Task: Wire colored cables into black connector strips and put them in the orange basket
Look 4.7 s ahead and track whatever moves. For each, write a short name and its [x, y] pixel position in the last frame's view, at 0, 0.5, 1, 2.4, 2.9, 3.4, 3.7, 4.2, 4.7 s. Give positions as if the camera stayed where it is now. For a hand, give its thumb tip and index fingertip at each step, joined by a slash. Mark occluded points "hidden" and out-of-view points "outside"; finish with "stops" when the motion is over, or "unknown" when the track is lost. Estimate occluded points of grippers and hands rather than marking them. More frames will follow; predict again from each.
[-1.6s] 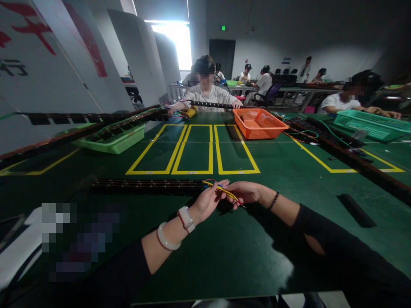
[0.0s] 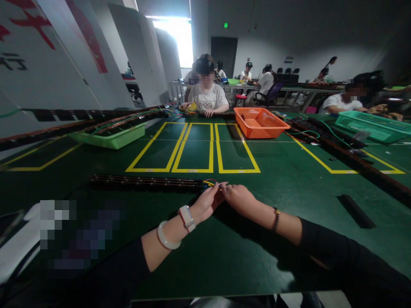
left hand: [220, 185]/[226, 183] [221, 186]/[224, 187] [222, 185]/[226, 187] [221, 186]/[224, 189] [221, 184]/[224, 189] [225, 188]/[231, 199] [225, 186]/[226, 203] [220, 183]/[229, 193] [219, 184]/[221, 187]
right hand: [227, 192]/[222, 187] [227, 196]/[222, 191] [234, 182]/[232, 183] [228, 187]/[236, 189] [230, 196]/[224, 192] [230, 194]/[227, 196] [227, 182]/[228, 181] [220, 187]/[224, 189] [223, 192]/[219, 189]

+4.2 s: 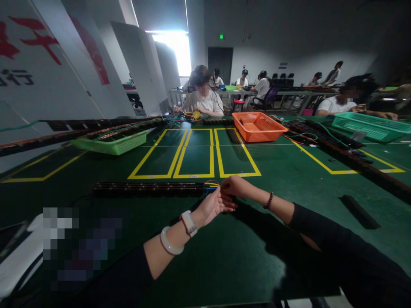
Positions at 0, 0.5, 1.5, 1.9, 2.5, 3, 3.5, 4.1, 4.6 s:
left hand: [221, 188]/[231, 197] [221, 189]/[223, 191] [220, 188]/[228, 188] [222, 189]/[227, 188] [222, 188]/[227, 191] [220, 189]/[224, 192] stops
right hand: [222, 191]/[226, 194] [225, 197]/[221, 194] [224, 200]/[223, 202] [229, 200]/[228, 191] [233, 192]/[231, 194] [231, 183]/[231, 181] [225, 202]/[234, 205] [235, 190]/[241, 194] [225, 212]/[220, 200]

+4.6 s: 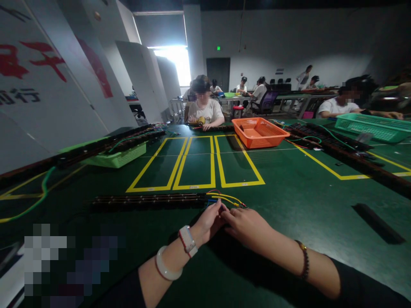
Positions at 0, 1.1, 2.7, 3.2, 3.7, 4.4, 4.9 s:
black connector strip with short colored wires: [153, 201] [158, 202] hidden [259, 133] stops
black connector strip with long green wire and white zip tie: hidden hidden hidden [109, 138] [132, 134] [139, 137] [138, 135]
left hand: [223, 201]/[226, 209] [242, 226]/[229, 246] [243, 223]/[233, 243] [169, 165]/[169, 165] [137, 146]/[125, 138] [139, 144]/[127, 139] [141, 140]/[125, 138]
right hand: [228, 227]/[223, 214] [212, 204]/[208, 192] unknown

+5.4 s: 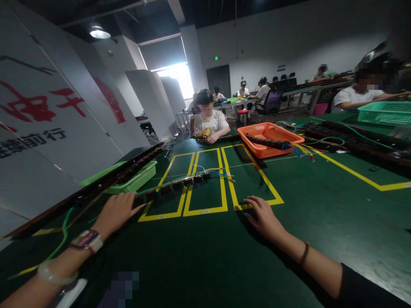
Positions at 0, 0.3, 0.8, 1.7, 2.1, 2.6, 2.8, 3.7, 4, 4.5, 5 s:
black connector strip with long green wire and white zip tie: [168, 188] [178, 216] [178, 227] [174, 239] [167, 237] [167, 238] [166, 239] [162, 240] [164, 239] [164, 240] [161, 238]
left hand: [144, 205]/[134, 198] [145, 234]/[143, 219] [144, 242]/[147, 216] [246, 229]/[265, 242] [242, 228]/[262, 237] [239, 227]/[255, 231] [239, 228]/[255, 232] [236, 225]/[244, 230] [236, 225]/[248, 229] [238, 227]/[247, 228] [238, 226]/[245, 226]
right hand: [247, 215]/[244, 202] [246, 216]/[246, 198] [248, 221]/[241, 210] [246, 225]/[247, 227] [239, 231]/[245, 231] [242, 231]/[244, 235] [242, 229]/[245, 235] [245, 242]/[241, 230] [251, 241]/[247, 236] [245, 213]/[248, 210] [242, 221]/[246, 220]

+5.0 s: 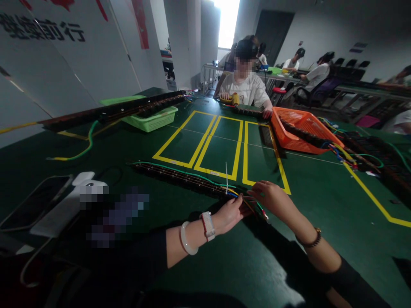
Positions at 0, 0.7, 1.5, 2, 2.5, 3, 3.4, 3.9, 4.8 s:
left hand: [244, 195]/[250, 198] [245, 197]/[249, 198] [243, 193]/[248, 194] [242, 192]/[250, 197] [243, 193]/[252, 199] [243, 193]/[252, 202] [244, 194]/[251, 201] [253, 204]/[257, 216] [247, 195]/[256, 206]
right hand: [249, 193]/[252, 194] [253, 195]/[252, 196] [252, 186]/[252, 188] [255, 193]/[259, 197] [257, 194]/[261, 200] [253, 196]/[259, 199] [254, 206]/[244, 199] [252, 203]/[243, 196] [242, 194]/[245, 194]

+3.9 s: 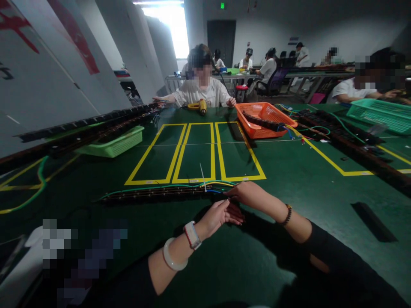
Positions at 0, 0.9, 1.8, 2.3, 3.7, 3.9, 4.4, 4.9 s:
left hand: [232, 199]/[238, 210] [225, 193]/[236, 200] [221, 188]/[225, 188] [223, 187]/[230, 190] [223, 189]/[227, 190] [222, 188]/[227, 189] [222, 180]/[228, 183] [222, 188]/[229, 193]
right hand: [233, 198]/[224, 194] [222, 193]/[226, 192] [225, 197]/[220, 190] [231, 204]/[232, 198] [225, 176]/[227, 175] [228, 188]/[232, 187] [231, 181]/[232, 180] [224, 173]/[224, 173]

